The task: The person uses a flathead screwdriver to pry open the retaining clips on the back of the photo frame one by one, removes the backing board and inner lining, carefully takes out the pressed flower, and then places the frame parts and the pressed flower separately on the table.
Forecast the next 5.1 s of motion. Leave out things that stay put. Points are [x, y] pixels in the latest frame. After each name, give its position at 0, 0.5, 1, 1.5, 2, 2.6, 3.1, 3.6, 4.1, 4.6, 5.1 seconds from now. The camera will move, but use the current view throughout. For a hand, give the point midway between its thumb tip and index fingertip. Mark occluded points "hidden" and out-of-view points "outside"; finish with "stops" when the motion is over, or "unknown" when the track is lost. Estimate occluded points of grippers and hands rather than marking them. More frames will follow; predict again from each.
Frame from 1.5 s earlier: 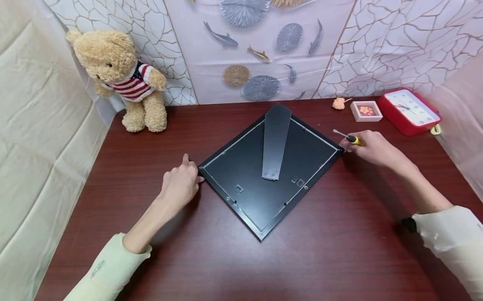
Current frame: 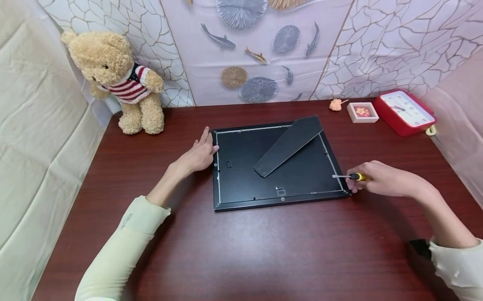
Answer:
yellow-handled flathead screwdriver: [354, 176] [353, 169] [331, 156] [306, 154] [295, 153] [275, 154] [254, 158] [249, 157] [243, 158] stops
right hand: [354, 185] [351, 180] [334, 163] [314, 158] [304, 155] [286, 148] [267, 154] [261, 154] [256, 155] stops

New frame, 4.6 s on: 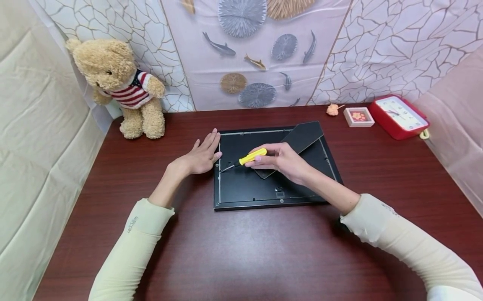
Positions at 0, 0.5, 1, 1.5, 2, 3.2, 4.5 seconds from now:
yellow-handled flathead screwdriver: [244, 161] [244, 160] [243, 160] [242, 160] [240, 159] [230, 156] [222, 153]
right hand: [257, 156] [256, 156] [257, 156] [256, 156] [251, 154] [238, 152] [227, 151]

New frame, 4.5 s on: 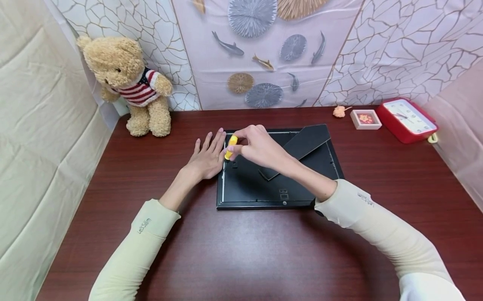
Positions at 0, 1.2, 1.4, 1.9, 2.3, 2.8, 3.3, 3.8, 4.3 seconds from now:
yellow-handled flathead screwdriver: [229, 153] [237, 150] [259, 139] [340, 136] [365, 133] [348, 133] [349, 136] [359, 139] [366, 153]
right hand: [233, 150] [245, 146] [272, 130] [333, 118] [348, 118] [329, 123] [328, 127] [340, 138] [347, 151]

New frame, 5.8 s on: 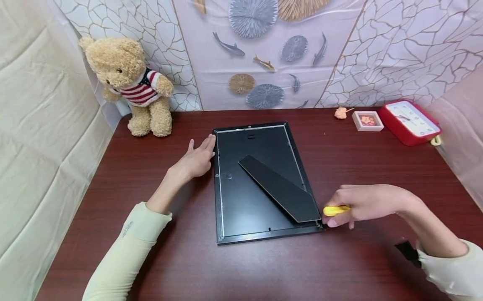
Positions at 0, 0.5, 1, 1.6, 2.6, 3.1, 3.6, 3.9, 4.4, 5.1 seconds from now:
yellow-handled flathead screwdriver: [340, 212] [342, 189] [323, 143] [276, 145] [256, 141] [252, 144] [246, 145] stops
left hand: [219, 145] [223, 142] [227, 137] [228, 136] stops
right hand: [335, 225] [336, 204] [325, 139] [284, 142] [269, 137] [266, 141] [260, 143] [259, 145] [255, 145] [257, 141]

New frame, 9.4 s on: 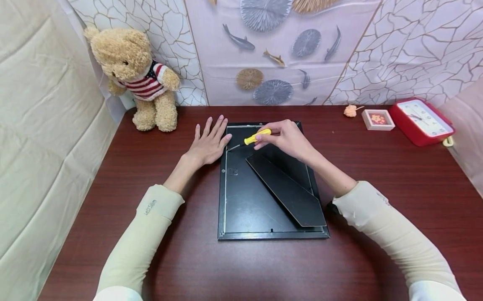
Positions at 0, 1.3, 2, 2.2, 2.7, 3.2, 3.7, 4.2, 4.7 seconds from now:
yellow-handled flathead screwdriver: [249, 140] [243, 138] [240, 137] [238, 136] [242, 137] [249, 139] [245, 139] [241, 137] [236, 136]
right hand: [259, 139] [252, 135] [247, 134] [244, 133] [249, 134] [260, 136] [253, 137] [246, 135] [239, 134]

